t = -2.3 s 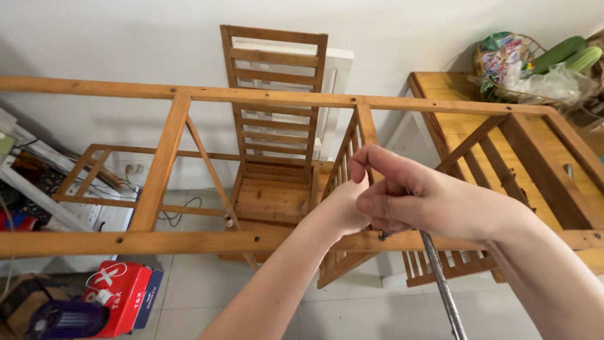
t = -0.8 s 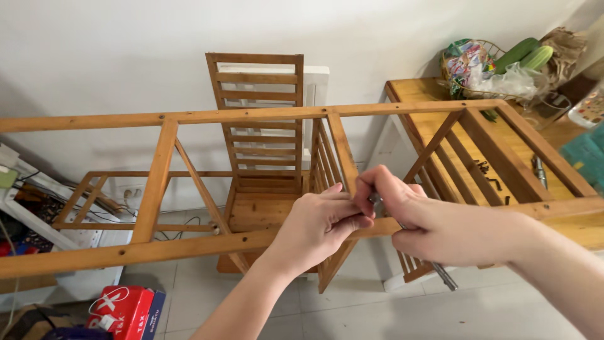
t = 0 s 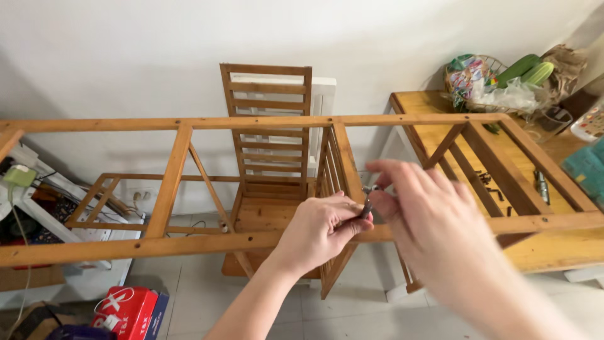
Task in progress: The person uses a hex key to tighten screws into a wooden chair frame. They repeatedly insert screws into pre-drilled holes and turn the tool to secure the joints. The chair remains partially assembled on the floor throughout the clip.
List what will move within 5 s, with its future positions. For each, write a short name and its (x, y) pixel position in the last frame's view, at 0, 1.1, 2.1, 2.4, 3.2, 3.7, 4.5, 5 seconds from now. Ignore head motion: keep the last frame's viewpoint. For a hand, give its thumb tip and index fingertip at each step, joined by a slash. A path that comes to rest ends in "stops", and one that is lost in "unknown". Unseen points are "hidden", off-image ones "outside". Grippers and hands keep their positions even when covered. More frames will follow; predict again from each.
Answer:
metal T-handle hex wrench: (369, 205) (371, 192) (338, 183) (318, 209) (332, 191) (381, 155) (350, 173) (337, 186)
left hand: (370, 227)/(372, 218) (364, 222)/(366, 216) (341, 209)/(336, 216) (348, 205)/(348, 206) (349, 197)/(345, 201) (339, 189)/(337, 182) (336, 208)/(333, 207) (335, 211)/(334, 209)
right hand: (380, 201)/(378, 170) (347, 186)/(336, 149) (331, 180)/(304, 168) (317, 219)/(282, 214) (344, 184)/(327, 184) (391, 146)/(373, 140) (359, 166)/(342, 162) (338, 169)/(321, 172)

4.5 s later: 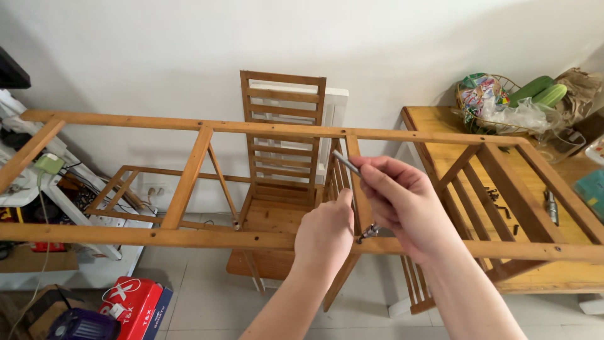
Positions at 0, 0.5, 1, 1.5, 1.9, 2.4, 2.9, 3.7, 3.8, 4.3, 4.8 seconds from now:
metal T-handle hex wrench: (361, 176) (348, 188) (338, 187) (331, 200) (326, 208) (345, 240) (355, 241) (362, 235) (367, 236) (402, 235) (366, 223)
left hand: (345, 211)/(343, 210) (344, 213)/(343, 212) (346, 220)/(346, 228) (347, 221)/(343, 224) (344, 218)/(339, 229) (360, 222)/(340, 198) (364, 225)/(361, 218) (354, 236)/(358, 230) (356, 237)/(360, 228) (368, 242)/(368, 236) (365, 240)/(368, 232)
right hand: (369, 169)/(353, 165) (350, 172)/(333, 174) (340, 171)/(323, 173) (336, 191)/(317, 195) (330, 197)/(314, 208) (348, 226)/(341, 240) (357, 233)/(355, 228) (348, 234)/(350, 207) (356, 238)/(353, 213) (387, 240)/(362, 217) (361, 229)/(368, 204)

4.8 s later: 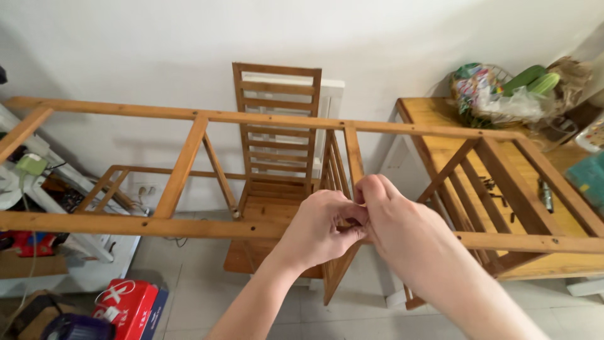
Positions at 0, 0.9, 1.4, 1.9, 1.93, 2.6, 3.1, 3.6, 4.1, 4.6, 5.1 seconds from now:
metal T-handle hex wrench: (363, 215) (371, 212) (374, 205) (380, 201) (383, 199) (365, 206) (348, 178) (340, 175) (327, 192) (327, 201) (327, 200)
left hand: (363, 233)/(365, 225) (379, 224)/(374, 222) (377, 223)/(371, 223) (376, 226)/(362, 230) (376, 225)/(363, 229) (377, 229)/(368, 228) (368, 230)/(364, 234) (371, 233)/(369, 232) (362, 225)/(368, 213) (352, 199)/(355, 189) (344, 225)/(331, 239)
right hand: (359, 221)/(366, 197) (372, 232)/(375, 204) (367, 229)/(359, 193) (385, 173)/(457, 139) (387, 176)/(458, 144) (353, 195)/(337, 154) (323, 172)/(342, 146) (336, 183)/(329, 157) (332, 200)/(302, 181) (355, 214)/(330, 188) (345, 213)/(331, 193)

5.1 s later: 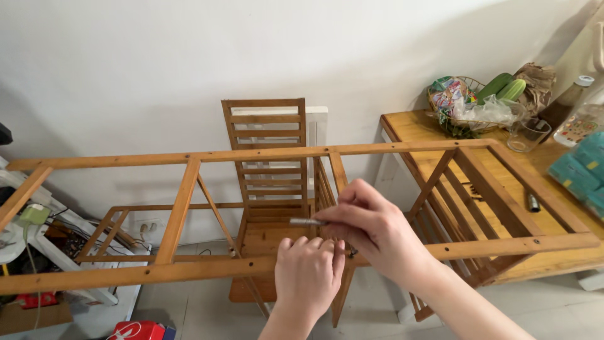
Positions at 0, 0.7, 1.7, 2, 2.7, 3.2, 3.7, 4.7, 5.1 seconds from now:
metal T-handle hex wrench: (319, 223) (357, 248) (383, 255) (382, 247) (378, 229) (376, 218) (384, 219) (350, 211) (376, 182)
left hand: (341, 244)/(329, 259) (341, 245)/(334, 260) (342, 257)/(333, 263) (344, 245)/(335, 263) (344, 239)/(337, 252) (344, 240)/(336, 257) (343, 238)/(334, 254) (346, 245)/(337, 258) (344, 237)/(336, 259)
right hand: (337, 233)/(321, 216) (354, 185)/(351, 184) (346, 247)/(345, 234) (359, 246)/(371, 226) (362, 255)/(352, 230) (357, 208)/(367, 208) (374, 227)/(367, 192) (362, 225)/(357, 223) (407, 163)/(389, 183)

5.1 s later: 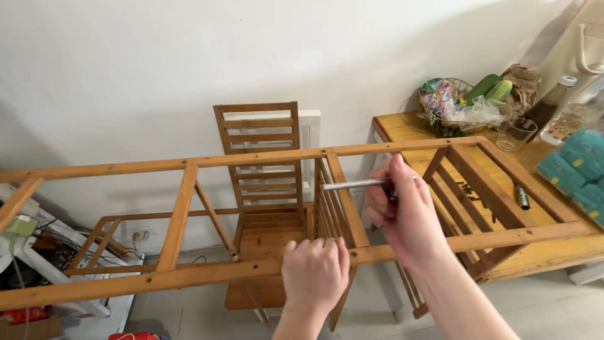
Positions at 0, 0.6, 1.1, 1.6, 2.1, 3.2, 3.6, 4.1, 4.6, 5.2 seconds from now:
metal T-handle hex wrench: (370, 183) (362, 195) (356, 213) (359, 217) (357, 222) (360, 256) (369, 256) (384, 249) (375, 238) (371, 242)
left hand: (339, 240)/(333, 263) (335, 227)/(327, 251) (345, 243)/(337, 263) (342, 241)/(336, 265) (341, 244)/(334, 265) (341, 247)/(335, 264) (344, 245)/(335, 262) (352, 263)/(345, 253) (356, 262)/(350, 251) (359, 265)/(353, 258)
right hand: (400, 164)/(383, 184) (377, 180)/(376, 203) (366, 191)/(370, 212) (369, 196)/(376, 216) (363, 203)/(372, 221) (347, 238)/(355, 229) (354, 241)/(364, 234) (363, 245)/(365, 232) (351, 244)/(344, 233) (376, 247)/(350, 248)

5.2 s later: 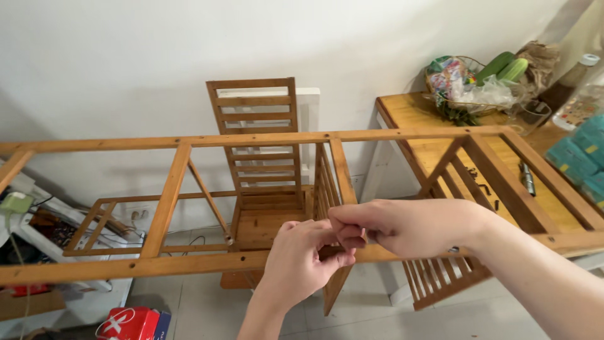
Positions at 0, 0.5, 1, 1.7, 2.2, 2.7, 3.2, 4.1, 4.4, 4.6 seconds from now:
metal T-handle hex wrench: (370, 234) (361, 212) (373, 216) (369, 207) (366, 209) (364, 200) (360, 197) (363, 212) (370, 208) (376, 205)
left hand: (355, 259)/(350, 251) (355, 244)/(352, 236) (354, 230)/(358, 221) (359, 227)/(364, 223) (358, 231)/(361, 224) (357, 224)/(358, 217) (355, 220)/(357, 215) (351, 247)/(350, 233) (353, 245)/(353, 233) (359, 249)/(350, 242)
right hand: (375, 240)/(347, 241) (396, 210)/(390, 175) (397, 222)/(394, 213) (398, 213)/(391, 201) (394, 212)/(390, 206) (388, 199)/(386, 197) (382, 193)/(380, 192) (346, 179)/(375, 170) (344, 185)/(381, 172) (342, 195)/(379, 170)

